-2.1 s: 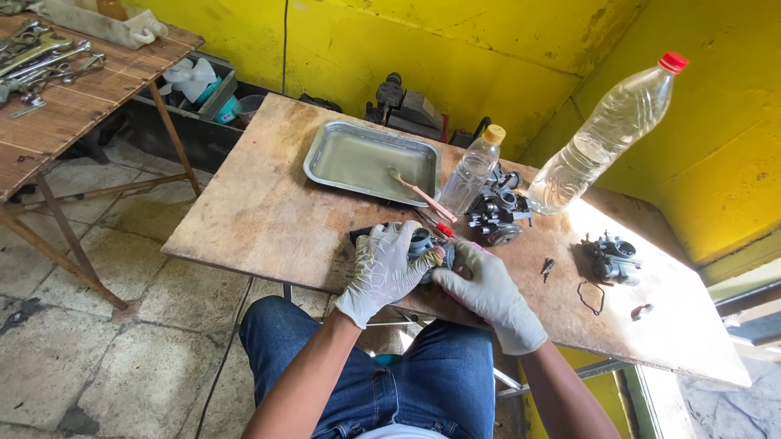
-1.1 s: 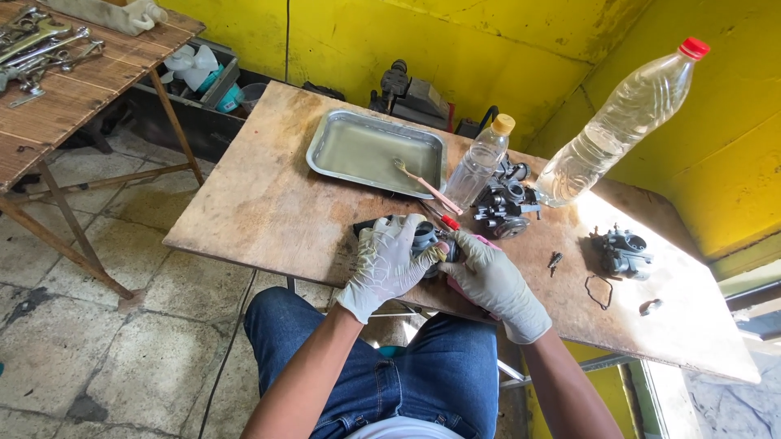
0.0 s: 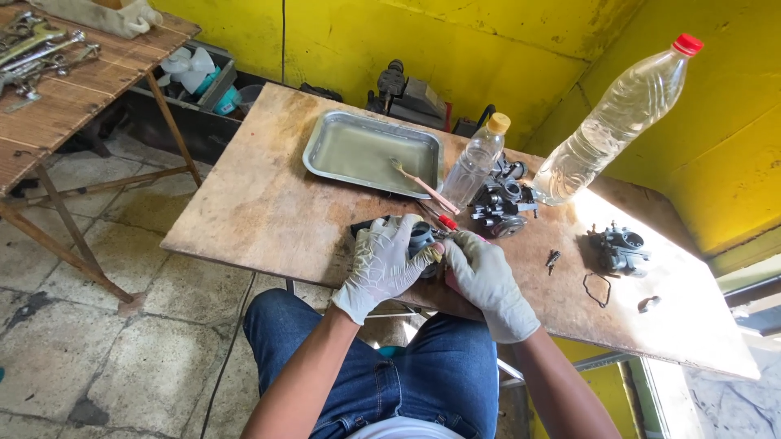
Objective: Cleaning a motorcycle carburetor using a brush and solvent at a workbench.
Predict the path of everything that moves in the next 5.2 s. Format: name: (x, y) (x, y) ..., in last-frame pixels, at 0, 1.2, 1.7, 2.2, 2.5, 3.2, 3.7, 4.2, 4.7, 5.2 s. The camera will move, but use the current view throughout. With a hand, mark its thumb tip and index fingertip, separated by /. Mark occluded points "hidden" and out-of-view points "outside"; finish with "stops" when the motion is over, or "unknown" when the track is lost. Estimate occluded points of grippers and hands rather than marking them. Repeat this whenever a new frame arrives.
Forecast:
grey metal carburetor: (422, 241) (419, 242) (420, 238) (420, 238) (421, 238) (419, 246) (397, 237) (407, 240) (409, 244) (408, 250)
left hand: (437, 251)/(418, 224) (436, 253)/(416, 226) (439, 256)/(419, 218) (436, 250)/(419, 220) (442, 250)/(423, 220) (400, 222)/(416, 212) (378, 202)/(400, 203) (373, 209)/(402, 213) (376, 213)/(402, 210) (390, 225)/(403, 212)
right hand: (437, 242)/(441, 234) (434, 252)/(425, 216) (437, 236)/(438, 217) (433, 244)/(434, 211) (434, 246)/(434, 220) (453, 229)/(439, 221) (420, 218)/(416, 213) (517, 244)/(513, 222) (552, 253)/(558, 250) (563, 247)/(558, 243)

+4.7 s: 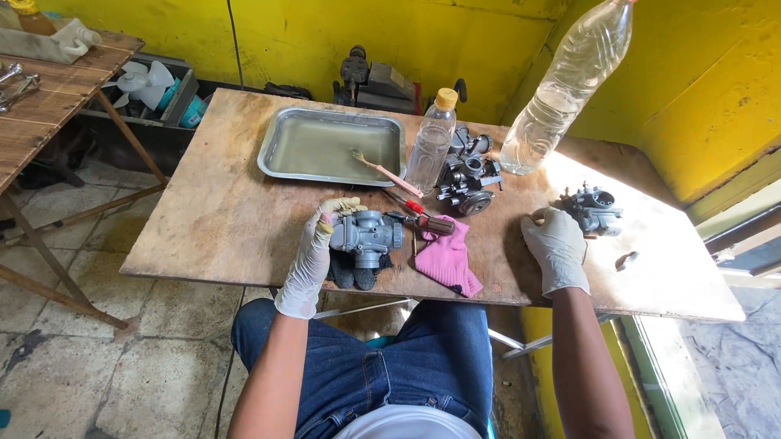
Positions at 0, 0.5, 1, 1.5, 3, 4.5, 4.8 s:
grey metal carburetor: (365, 237) (366, 243) (368, 244) (366, 245) (361, 247) (368, 262) (366, 263)
left hand: (324, 210)/(356, 203) (342, 220)/(358, 204) (342, 217)/(359, 207) (354, 221)/(361, 214) (297, 218)/(359, 209) (365, 232)/(367, 240) (355, 227)/(358, 241)
right hand: (524, 223)/(531, 218) (532, 215)/(528, 211) (522, 222)/(528, 223) (553, 209)/(552, 203) (373, 248)/(385, 264) (373, 296)/(393, 286) (400, 307)/(390, 295)

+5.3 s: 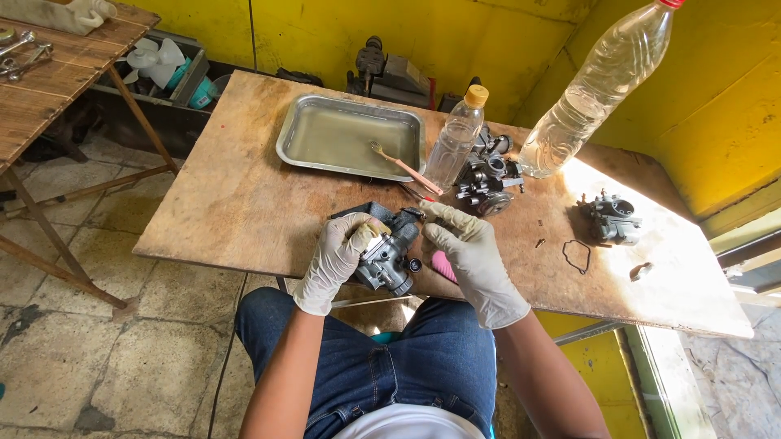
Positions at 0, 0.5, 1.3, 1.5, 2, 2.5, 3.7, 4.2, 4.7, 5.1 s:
brown-handled screwdriver: (456, 224) (456, 224) (456, 224) (456, 224) (456, 224) (456, 224) (456, 224) (455, 215) (437, 215) (400, 224)
left hand: (379, 221)/(381, 234) (375, 221)/(380, 234) (373, 221)/(379, 233) (374, 222)/(379, 233) (372, 214)/(379, 230) (366, 214)/(375, 230) (362, 215)/(373, 233) (366, 209)/(382, 229) stops
right hand: (423, 229)/(421, 207) (376, 244)/(381, 229) (381, 249)/(368, 241) (379, 251)/(378, 243) (375, 260)/(373, 232) (368, 253)/(371, 238) (412, 240)/(403, 220) (455, 224)/(465, 201) (428, 221)/(444, 187) (404, 226)/(394, 198)

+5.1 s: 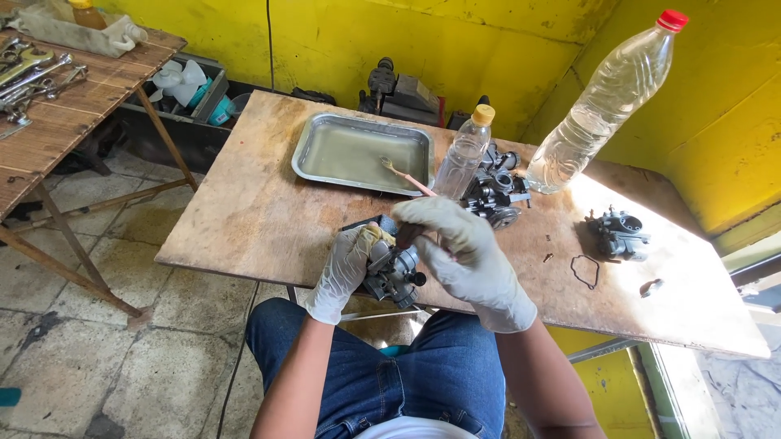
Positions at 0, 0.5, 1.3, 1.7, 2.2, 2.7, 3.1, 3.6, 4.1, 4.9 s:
brown-handled screwdriver: (409, 233) (395, 220) (401, 238) (402, 232) (392, 237) (395, 239) (400, 236) (406, 231) (399, 236) (388, 243)
left hand: (377, 222)/(392, 245) (375, 227)/(382, 253) (378, 225)/(390, 246) (374, 220)/(385, 246) (373, 228)/(385, 244) (375, 227)/(386, 234) (383, 221)/(393, 230) (373, 226)/(386, 241) (374, 227)/(387, 234) (375, 233)/(374, 229)
right hand: (413, 235)/(403, 208) (376, 230)/(374, 189) (383, 236)/(387, 207) (390, 240)/(399, 207) (372, 247)/(373, 221) (374, 253)/(375, 223) (370, 264)/(375, 229) (379, 237)/(392, 203) (386, 259)/(379, 233) (369, 271)/(367, 220)

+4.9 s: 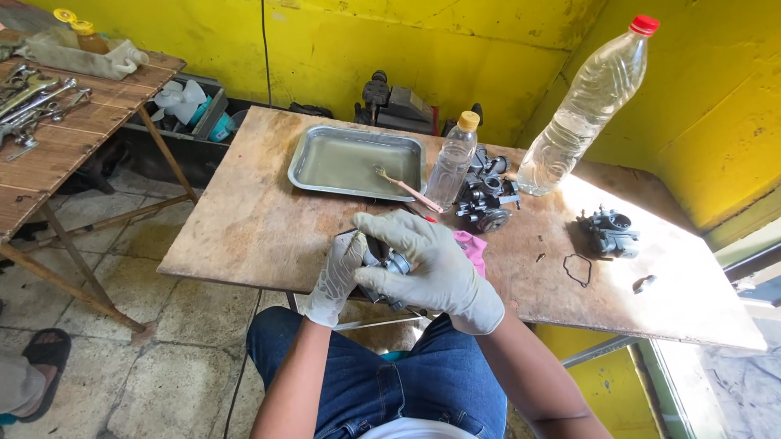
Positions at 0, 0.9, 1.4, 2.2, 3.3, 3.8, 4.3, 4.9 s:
grey metal carburetor: (388, 268) (375, 283) (387, 278) (384, 281) (389, 281) (383, 284) (388, 280) (378, 285)
brown-handled screwdriver: (377, 248) (375, 231) (373, 222) (391, 234) hidden hidden (374, 222) (382, 236)
left hand: (370, 241)/(369, 238) (368, 254)/(369, 269) (372, 238)/(382, 247) (362, 236)/(352, 226) (369, 241)/(372, 245) (376, 236)/(384, 248) (373, 228)/(380, 251) (367, 234)/(371, 248)
right hand: (359, 275)/(356, 226) (348, 190)/(351, 232) (353, 231)/(342, 213) (376, 250)/(358, 239) (336, 243)/(362, 271) (377, 188)/(390, 227) (366, 241)/(353, 210) (364, 246)/(365, 218)

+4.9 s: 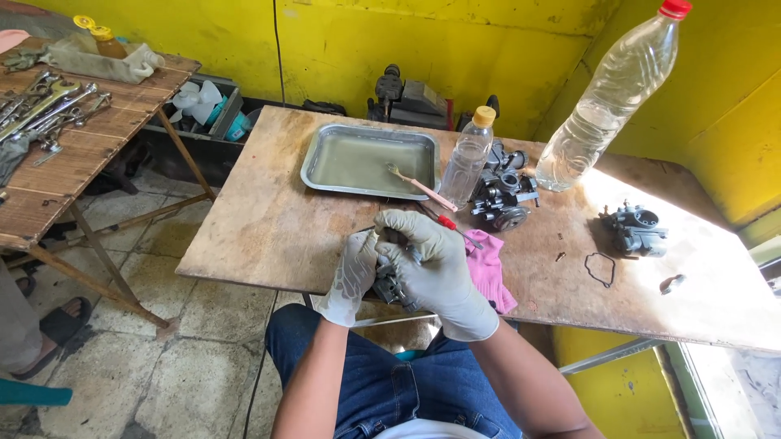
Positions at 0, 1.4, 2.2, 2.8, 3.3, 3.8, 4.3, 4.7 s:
brown-handled screwdriver: (392, 237) (396, 230) (387, 228) (380, 227) (379, 230) (377, 223) hidden hidden
left hand: (379, 230)/(383, 245) (379, 229)/(387, 248) (374, 216)/(380, 239) (391, 226)/(384, 250) (384, 226)/(398, 239) (384, 236)/(388, 239) (388, 243)/(383, 248) (385, 233)/(389, 245)
right hand: (374, 246)/(374, 218) (381, 242)/(380, 214) (338, 238)/(345, 251) (373, 240)/(357, 212) (370, 257)/(353, 220) (362, 232)/(341, 212) (363, 226)/(358, 251) (370, 205)/(358, 199)

